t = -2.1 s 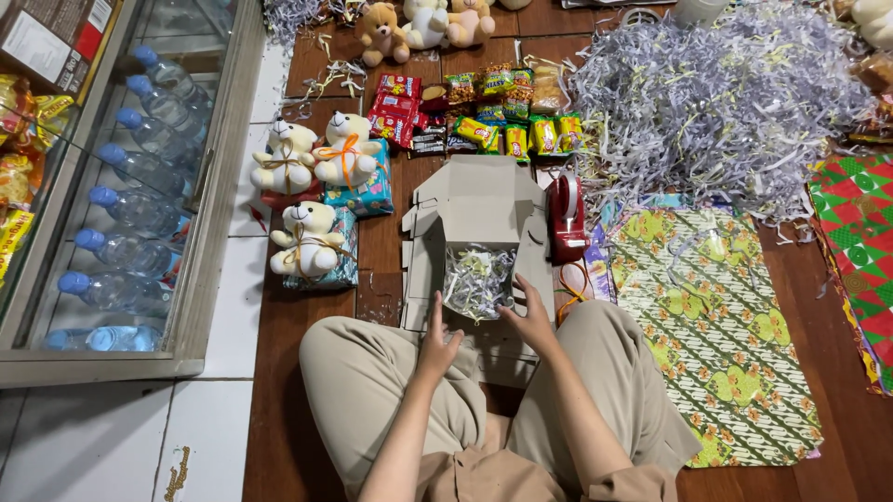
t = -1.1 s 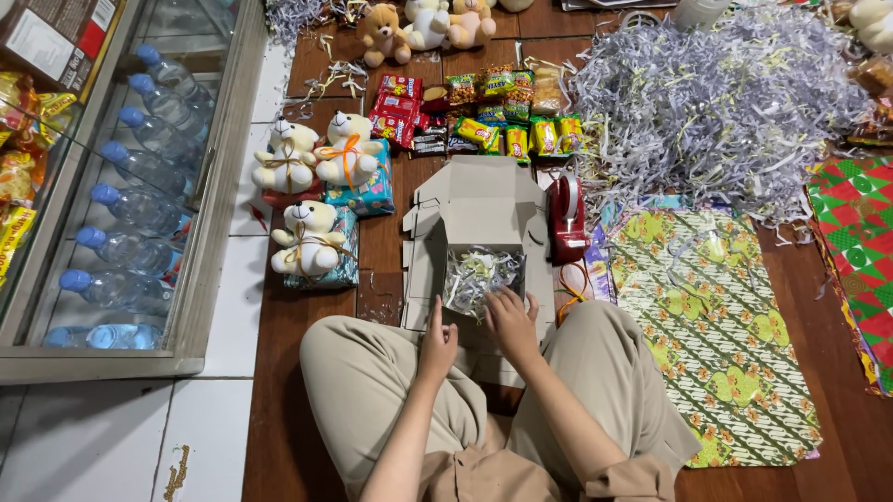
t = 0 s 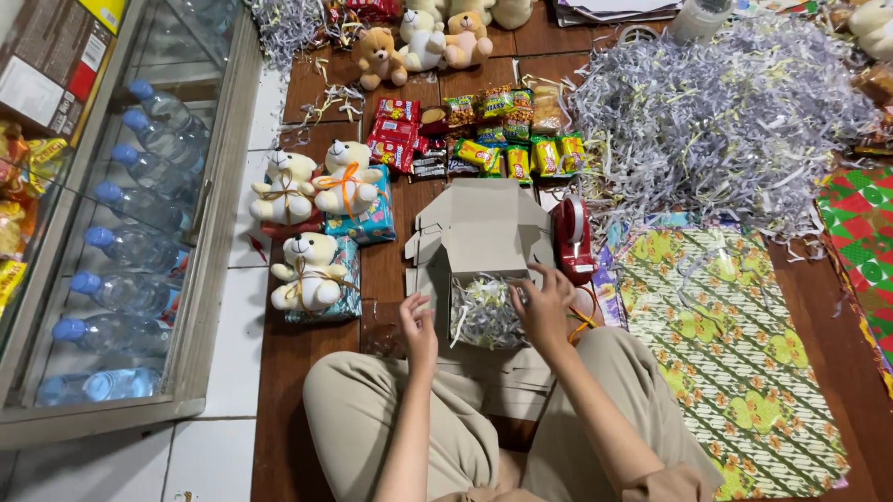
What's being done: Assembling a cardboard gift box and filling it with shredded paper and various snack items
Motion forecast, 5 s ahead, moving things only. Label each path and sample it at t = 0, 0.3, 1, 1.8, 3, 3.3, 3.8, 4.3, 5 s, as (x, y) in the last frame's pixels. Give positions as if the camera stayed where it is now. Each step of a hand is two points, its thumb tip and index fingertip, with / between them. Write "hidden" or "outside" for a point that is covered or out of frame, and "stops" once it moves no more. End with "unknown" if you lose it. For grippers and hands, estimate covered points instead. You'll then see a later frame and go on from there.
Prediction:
yellow-green Siip snack packet: (476, 153) (476, 153) (472, 154) (481, 268) (479, 287) stops
yellow peanut snack packet: (498, 102) (498, 102) (498, 102) (498, 102) (498, 102) (498, 102) (499, 108) (500, 121) (496, 269)
left hand: (426, 312)/(418, 295) (438, 217)/(440, 202) (455, 179)/(459, 164) (461, 280)/(462, 260) (427, 266)/(432, 246) (441, 199)/(444, 177) (463, 160)/(464, 140) (457, 169)/(459, 151) (485, 258)/(474, 239)
right hand: (511, 287)/(517, 288) (496, 207)/(493, 198) (480, 167)/(481, 146) (496, 283)/(486, 257) (503, 254)/(497, 238) (508, 192)/(502, 173) (501, 115)/(505, 93) (505, 119)/(516, 115) (507, 250)/(517, 229)

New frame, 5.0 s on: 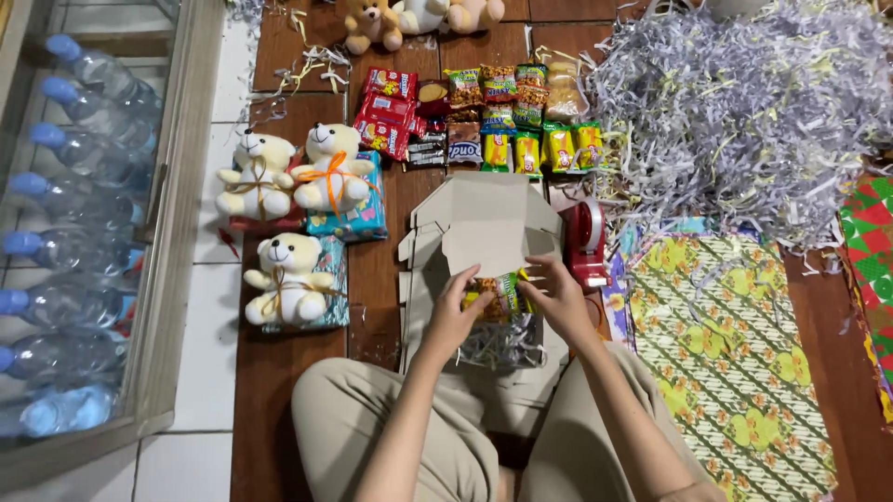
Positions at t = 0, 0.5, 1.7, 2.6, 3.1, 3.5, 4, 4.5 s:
yellow peanut snack packet: (501, 293) (489, 344) (471, 340) stops
red Biskuat packet: (381, 137) (381, 137) (381, 137) (381, 137) (381, 137) (378, 136) (402, 141) (509, 326)
left hand: (493, 292)/(479, 265) (476, 362)/(466, 360) (457, 396)/(440, 366) (429, 231)/(431, 213) (413, 177)/(400, 159) (407, 170)/(400, 150) (420, 178)/(420, 155) (475, 366)/(505, 354)
right hand: (519, 283)/(530, 256) (493, 385)/(518, 342) (497, 367)/(496, 358) (512, 217)/(504, 204) (430, 154)/(424, 141) (405, 151)/(392, 133) (436, 148)/(429, 133) (532, 334)/(536, 310)

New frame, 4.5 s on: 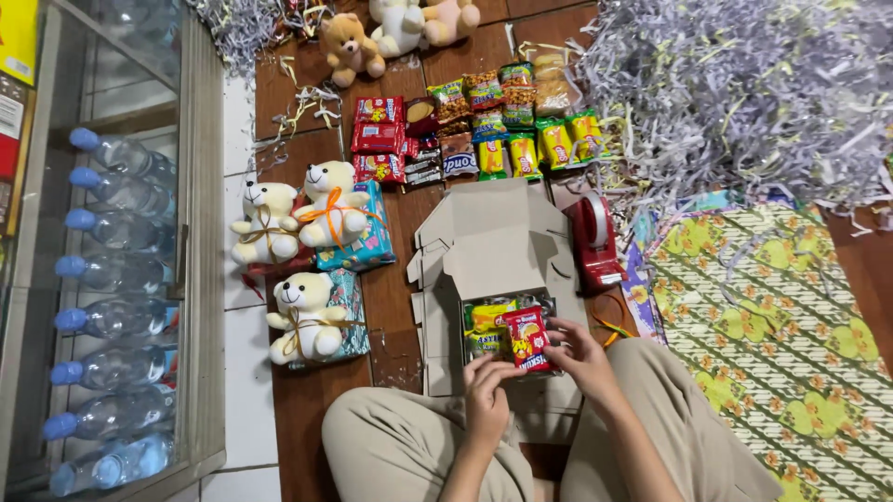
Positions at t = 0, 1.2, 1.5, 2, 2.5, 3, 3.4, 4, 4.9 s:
maroon round-biscuit packet: (420, 116) (420, 116) (420, 116) (420, 116) (420, 116) (420, 110) (455, 142) (528, 336) (528, 336)
left hand: (493, 387)/(521, 373) (482, 408)/(475, 378) (474, 399)/(473, 372) (424, 295)/(425, 273) (416, 255)/(419, 233) (407, 236)/(413, 217) (395, 252)/(402, 233) (458, 363)/(445, 338) (465, 368)/(458, 346)
right hand: (548, 348)/(550, 322) (558, 374)/(550, 361) (557, 372)/(548, 360) (536, 276)/(522, 262) (441, 140)/(440, 126) (428, 124)/(421, 114) (462, 144)/(453, 137) (551, 362)/(542, 348) (553, 358)/(552, 338)

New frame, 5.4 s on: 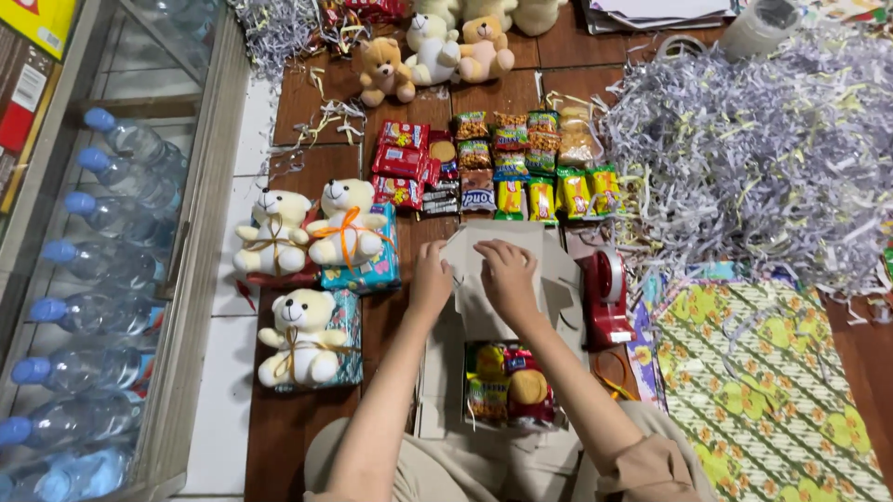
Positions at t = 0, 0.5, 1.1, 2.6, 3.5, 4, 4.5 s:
cardboard gift box: (509, 376) (509, 376) (509, 376) (509, 376) (508, 397) stops
black wafer stick packet: (440, 209) (443, 211) (440, 210) (506, 436) (506, 436) (506, 436) hidden
left hand: (443, 263)/(445, 246) (439, 242)/(442, 214) (430, 234)/(438, 213) (471, 447)/(451, 415) stops
right hand: (489, 267)/(475, 249) (453, 221)/(447, 210) (453, 220)/(447, 211) (569, 420)/(579, 400) (574, 399)/(570, 390) (564, 396)/(564, 390) (559, 393)/(562, 382)

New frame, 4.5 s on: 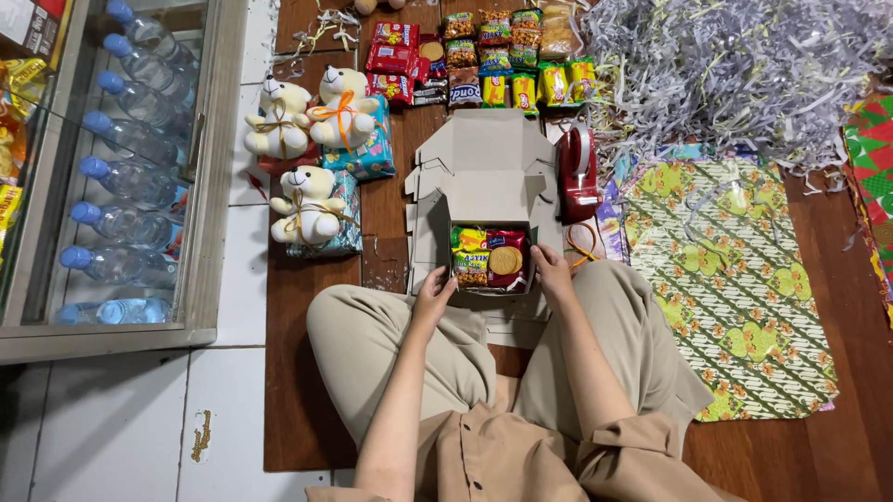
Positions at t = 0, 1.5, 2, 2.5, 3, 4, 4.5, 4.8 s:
left hand: (457, 277)/(443, 266) (453, 271)/(439, 258) (457, 277)/(448, 265) (453, 281)/(446, 264) (452, 277)/(442, 263) (451, 270)/(439, 260) (448, 261)/(431, 257) (447, 263)/(437, 253)
right hand: (533, 245)/(538, 243) (535, 245)/(537, 244) (533, 250)/(535, 244) (538, 250)/(540, 242) (541, 243)/(543, 235) (432, 213)/(441, 176) (421, 191)/(429, 179) (460, 197)/(467, 196)

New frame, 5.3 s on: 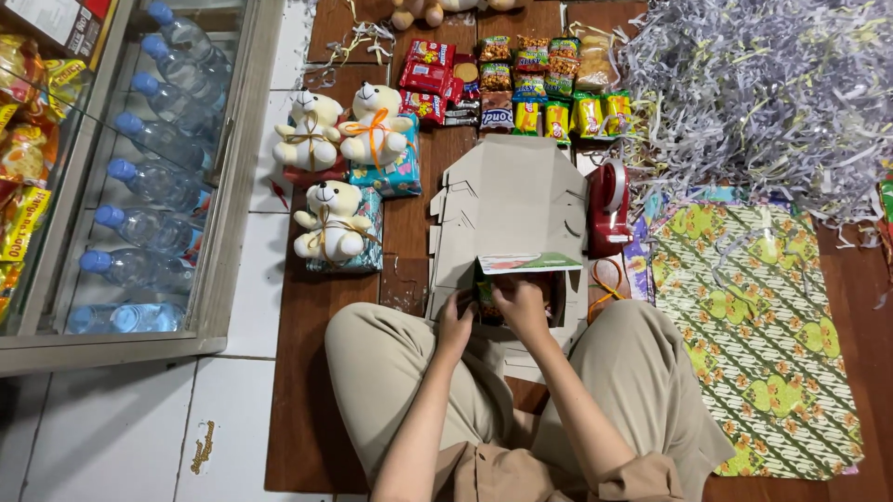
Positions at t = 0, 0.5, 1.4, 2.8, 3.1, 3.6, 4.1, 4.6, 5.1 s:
right hand: (492, 288)/(503, 286) (488, 292)/(501, 293) (476, 311)/(486, 301) (573, 276)/(574, 274) (573, 292)/(576, 280) (566, 302)/(570, 279) (567, 304)/(580, 286) (476, 315)/(491, 322) (480, 295)/(493, 294)

